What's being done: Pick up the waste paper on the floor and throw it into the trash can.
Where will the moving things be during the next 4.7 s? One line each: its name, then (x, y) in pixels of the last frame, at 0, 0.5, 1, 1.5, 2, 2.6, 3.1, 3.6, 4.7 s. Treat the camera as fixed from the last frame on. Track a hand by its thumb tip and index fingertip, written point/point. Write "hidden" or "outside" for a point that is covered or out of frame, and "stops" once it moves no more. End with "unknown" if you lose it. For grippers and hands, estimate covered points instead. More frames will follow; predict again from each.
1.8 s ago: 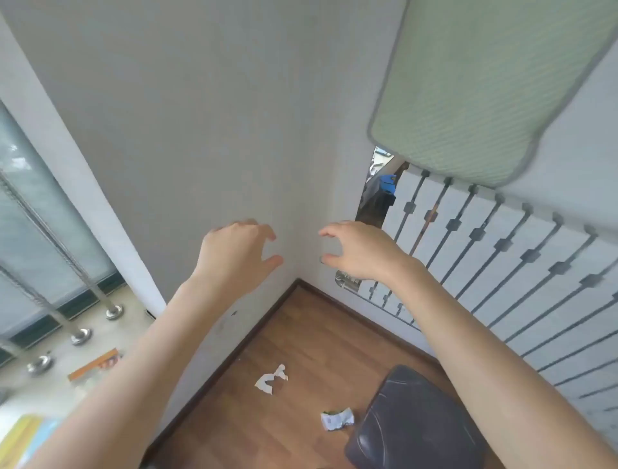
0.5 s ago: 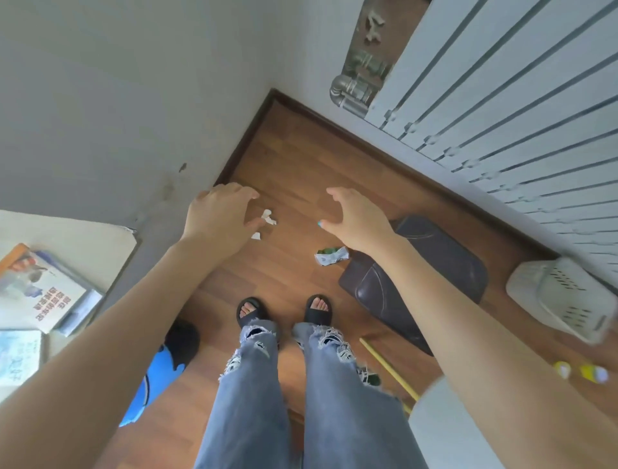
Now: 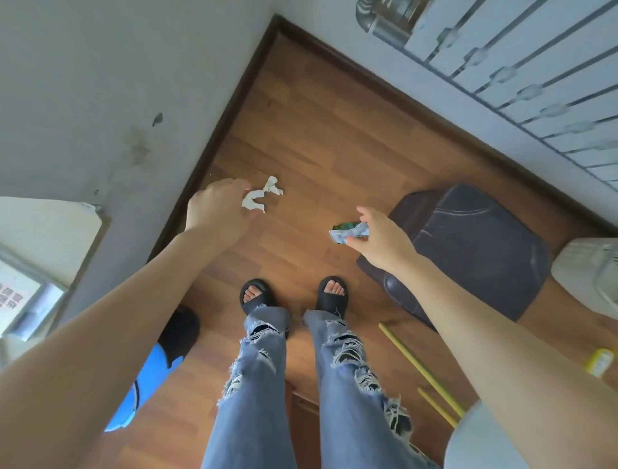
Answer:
flat torn white paper: (252, 200) (252, 200) (252, 200) (252, 200) (252, 200) (272, 220) (260, 228) (244, 262) (111, 402)
white and green wrapper: (349, 232) (349, 232) (349, 232) (349, 232) (349, 232) (342, 236) (319, 225) (304, 243) (140, 368)
left hand: (261, 207)/(249, 190) (260, 214)/(256, 201) (265, 219)/(256, 205) (264, 216)/(253, 197) (262, 216)/(248, 195) (260, 229)/(262, 218) (247, 240)/(248, 228) (237, 275)/(234, 266) (113, 418)/(105, 410)
right hand: (346, 235)/(359, 205) (337, 238)/(349, 215) (335, 236)/(341, 216) (331, 242)/(332, 218) (335, 240)/(331, 221) (332, 234)/(331, 228) (317, 222)/(318, 214) (291, 233)/(292, 222) (116, 362)/(116, 348)

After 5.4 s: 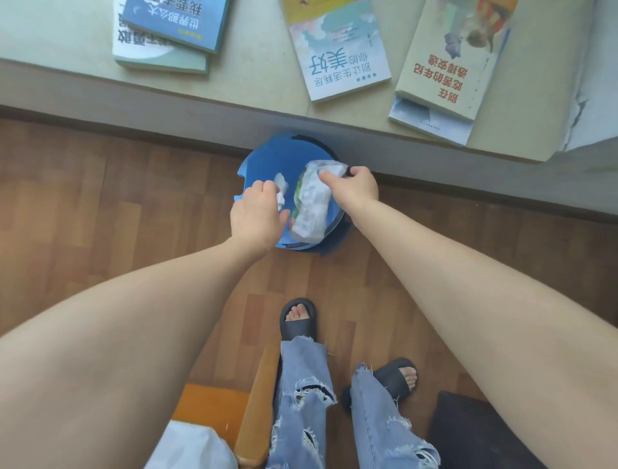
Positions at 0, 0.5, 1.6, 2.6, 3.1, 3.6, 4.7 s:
flat torn white paper: (280, 191) (299, 193) hidden hidden hidden hidden hidden
crumpled white tissue: (490, 272) (490, 272) (490, 272) (490, 272) (490, 272) (490, 272) (511, 290)
white and green wrapper: (313, 201) (321, 216) stops
left hand: (283, 206)/(272, 191) (293, 224)/(282, 209) (456, 298)/(456, 282) (542, 313)/(539, 294) (513, 282)/(509, 265) (487, 271)/(485, 256) (506, 275)/(504, 260)
right hand: (322, 168)/(348, 166) (334, 207)/(346, 204) (505, 319)/(504, 299) (582, 349)/(586, 337) (543, 309)/(546, 295) (509, 287)/(515, 275) (527, 298)/(519, 291)

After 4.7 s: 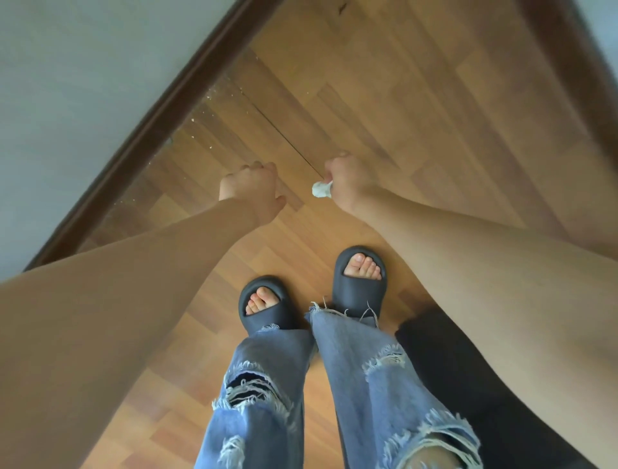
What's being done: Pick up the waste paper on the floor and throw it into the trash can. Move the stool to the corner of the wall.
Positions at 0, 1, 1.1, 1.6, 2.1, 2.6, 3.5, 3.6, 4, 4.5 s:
crumpled white tissue: (323, 190) (419, 220) (443, 241) (236, 339) outside outside hidden hidden hidden hidden
left hand: (285, 192)/(269, 171) (314, 242)/(247, 167) (299, 292)/(209, 198) outside outside outside unknown
right hand: (342, 184)/(335, 177) (473, 208)/(450, 198) (483, 232)/(478, 221) (302, 333)/(260, 322) outside outside unknown

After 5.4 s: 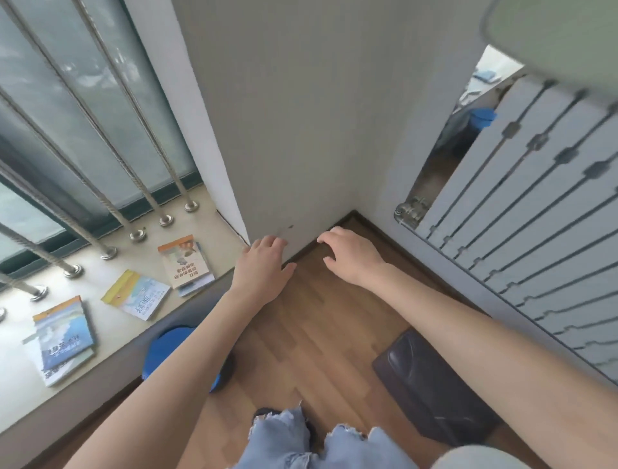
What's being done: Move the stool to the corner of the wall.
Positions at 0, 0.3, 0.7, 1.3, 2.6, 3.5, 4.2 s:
left hand: (294, 259)/(285, 240) (388, 286)/(380, 261) (487, 323)/(483, 295) (551, 342)/(559, 320) (481, 330)/(480, 319) (431, 329)/(427, 319) (428, 339)/(408, 320)
right hand: (327, 254)/(320, 238) (424, 287)/(415, 265) (535, 347)/(529, 320) (602, 404)/(613, 383) (539, 403)/(546, 397) (485, 393)/(508, 407) (478, 390)/(494, 415)

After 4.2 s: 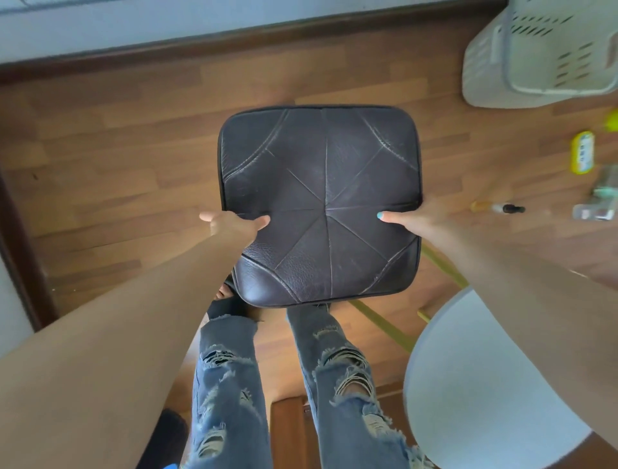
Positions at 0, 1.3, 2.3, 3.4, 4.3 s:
dark leather stool: (324, 208) (178, 192) (90, 158) (86, 137) (72, 138)
left hand: (265, 216)/(217, 215) (46, 227)/(28, 242) outside outside outside
right hand: (376, 214)/(407, 198) (152, 193)/(196, 165) outside/(64, 144) outside/(64, 128) outside

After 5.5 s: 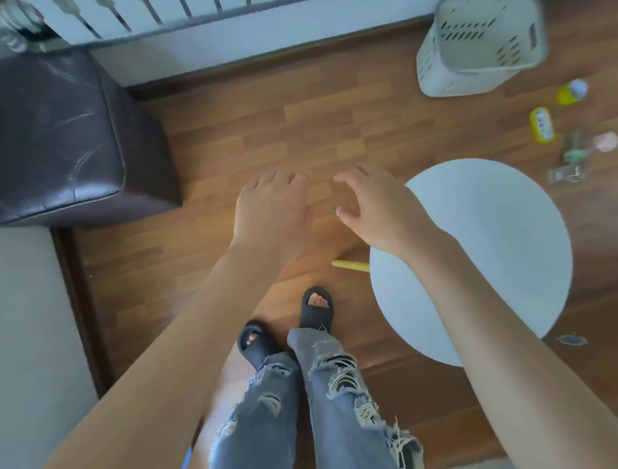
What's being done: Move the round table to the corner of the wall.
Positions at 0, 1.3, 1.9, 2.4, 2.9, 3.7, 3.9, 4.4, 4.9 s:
round white table: (471, 261) (471, 261) (445, 251) (439, 252) (376, 249) (229, 259) (200, 267) (128, 295) (69, 311)
left hand: (305, 199)/(301, 177) (430, 242)/(423, 212) (412, 247)/(364, 230) unknown
right hand: (337, 201)/(336, 169) (535, 270)/(553, 246) (522, 282)/(548, 272) (517, 284)/(533, 270) (444, 269)/(458, 253) (277, 269)/(293, 249) (242, 275)/(261, 254) (157, 294)/(194, 260) (93, 308)/(118, 276)

